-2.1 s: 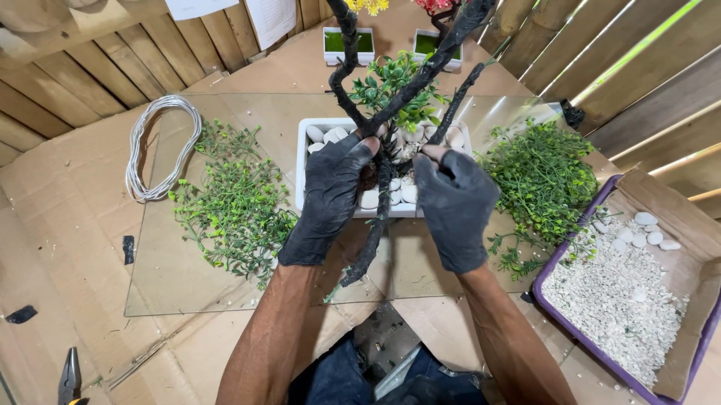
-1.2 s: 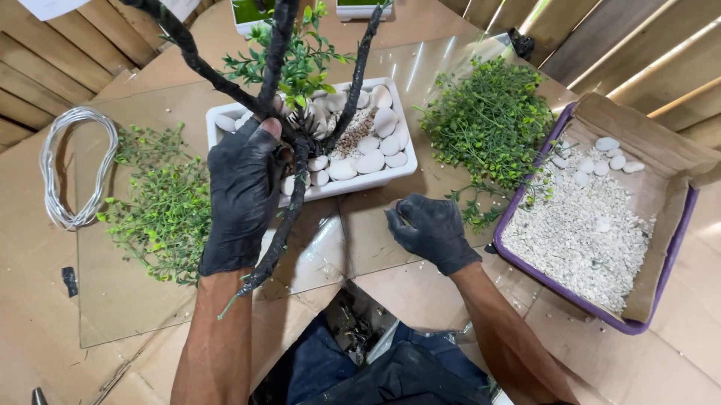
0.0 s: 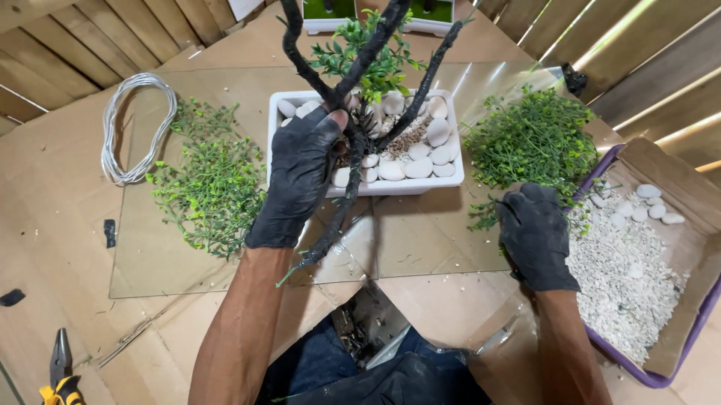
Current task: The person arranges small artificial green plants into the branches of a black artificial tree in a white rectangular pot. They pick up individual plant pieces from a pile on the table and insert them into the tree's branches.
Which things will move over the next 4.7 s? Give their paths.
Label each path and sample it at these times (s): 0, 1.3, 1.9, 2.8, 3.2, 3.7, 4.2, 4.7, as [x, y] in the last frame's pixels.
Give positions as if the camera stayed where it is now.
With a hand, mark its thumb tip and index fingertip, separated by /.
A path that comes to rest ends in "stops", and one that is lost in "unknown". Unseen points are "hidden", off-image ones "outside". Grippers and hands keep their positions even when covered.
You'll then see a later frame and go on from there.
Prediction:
small green leafy sprig: hidden hidden hidden [495, 109] [461, 62] [432, 61] [397, 86] [397, 85]
left hand: [345, 113]/[340, 102] [337, 114]/[334, 129] [339, 113]/[333, 135] [343, 108]/[341, 98] [344, 110]/[341, 103] stops
right hand: [492, 206]/[504, 203] [528, 200]/[533, 207] [515, 198]/[525, 217] [473, 139]/[481, 137] [447, 100]/[455, 95] [411, 95]/[419, 88] [384, 108]/[399, 96] [392, 86]/[408, 77]

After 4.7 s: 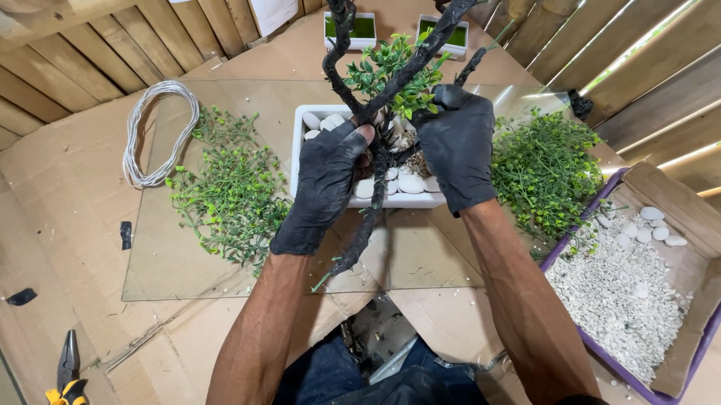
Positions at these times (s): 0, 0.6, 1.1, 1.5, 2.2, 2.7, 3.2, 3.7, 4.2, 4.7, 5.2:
right hand: [413, 102]/[427, 94] [414, 106]/[430, 94] [408, 105]/[425, 91] [412, 100]/[426, 92] [419, 97]/[420, 93] [413, 91]/[421, 85] [411, 95]/[428, 84] [407, 101]/[421, 93] [447, 125]/[463, 113] [590, 190]/[606, 179] [526, 206]/[536, 195]

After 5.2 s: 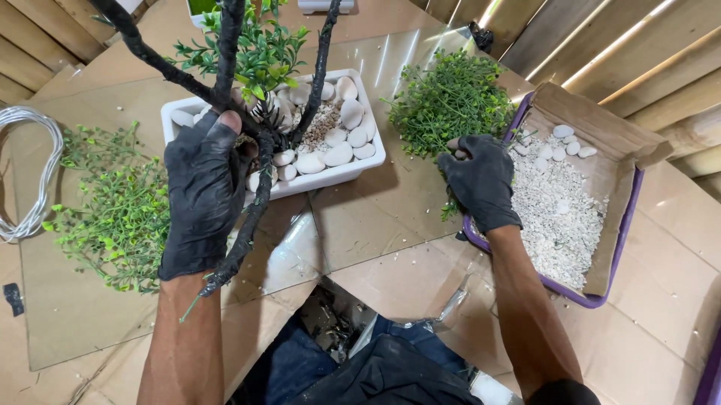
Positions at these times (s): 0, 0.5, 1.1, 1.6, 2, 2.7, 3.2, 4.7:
small green leafy sprig: hidden hidden hidden hidden hidden [352, 152] [197, 144] [159, 131]
left hand: [236, 115]/[236, 103] [237, 114]/[235, 106] [235, 116]/[244, 114] [233, 118]/[242, 118] [232, 111]/[228, 98] [195, 132]/[171, 118] [221, 175]/[211, 151] [197, 155]/[207, 156]
right hand: [441, 156]/[449, 143] [427, 171]/[433, 163] [502, 152]/[504, 157] [462, 184]/[470, 178] [463, 177]/[468, 167] [383, 150]/[383, 139] [239, 138]/[256, 118] [196, 160]/[225, 120]

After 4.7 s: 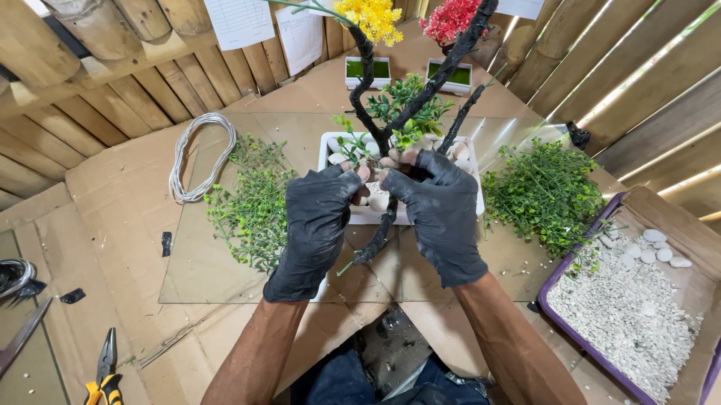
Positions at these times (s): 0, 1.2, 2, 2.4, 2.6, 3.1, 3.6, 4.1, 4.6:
small green leafy sprig: [353, 146] [328, 158] [346, 112] [373, 110] stops
left hand: [365, 168]/[365, 171] [363, 172]/[361, 177] [376, 148]/[372, 136] [377, 144]/[372, 141] [372, 143]/[368, 140] [378, 150]/[381, 132] [382, 150]/[388, 128] [386, 164]/[385, 134] [388, 146]/[376, 140]
right hand: [377, 169]/[399, 149] [358, 158]/[361, 150] [442, 159]/[452, 147] [438, 165]/[448, 151] [436, 168]/[445, 153] [435, 169]/[445, 154] [435, 170]/[443, 154] [436, 167]/[446, 151] [419, 157]/[432, 137]

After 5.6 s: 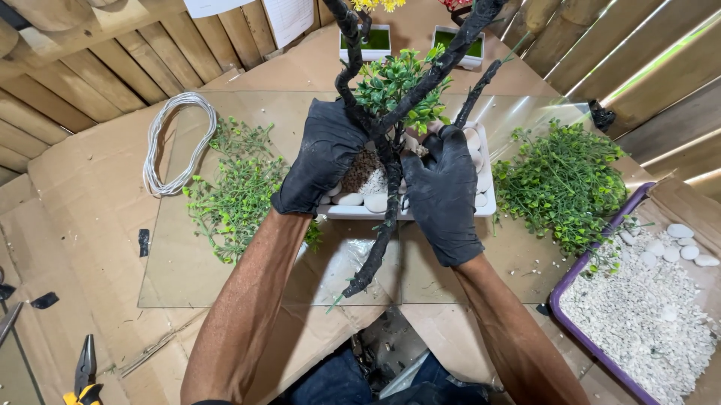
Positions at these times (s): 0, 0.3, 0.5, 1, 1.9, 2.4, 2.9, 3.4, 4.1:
left hand: [359, 115]/[349, 140] [360, 115]/[349, 139] [360, 115]/[349, 139] [371, 122]/[360, 146] [369, 149]/[365, 149] [368, 142]/[374, 136] [305, 143]/[331, 140] [309, 153]/[332, 151] [351, 163]/[350, 165]
right hand: [409, 143]/[431, 120] [409, 144]/[429, 120] [408, 144]/[429, 120] [408, 143]/[428, 116] [409, 150]/[427, 125] [488, 166]/[509, 142] [592, 199]/[605, 188] [558, 216]/[563, 206] [516, 233]/[520, 224]

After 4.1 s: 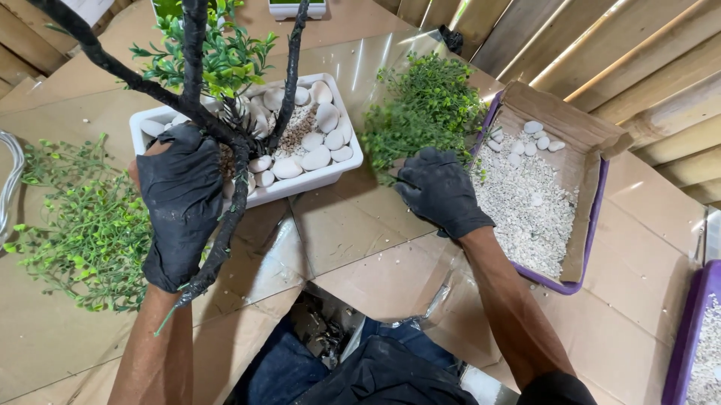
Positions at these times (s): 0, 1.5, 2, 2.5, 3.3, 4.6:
tangled heap of dark green artificial sprigs: [424, 113] [431, 125] [426, 116] [419, 124] [413, 124] [424, 117]
left hand: [197, 164]/[196, 167] [185, 147]/[195, 152] [195, 156]/[197, 164] [137, 153]/[163, 129] [405, 228]/[398, 190] [402, 199]/[393, 178]
right hand: [400, 182]/[402, 173] [410, 162]/[409, 170] [381, 134]/[379, 115] [419, 113]/[426, 94] [420, 153]/[418, 135] [442, 135]/[443, 118]

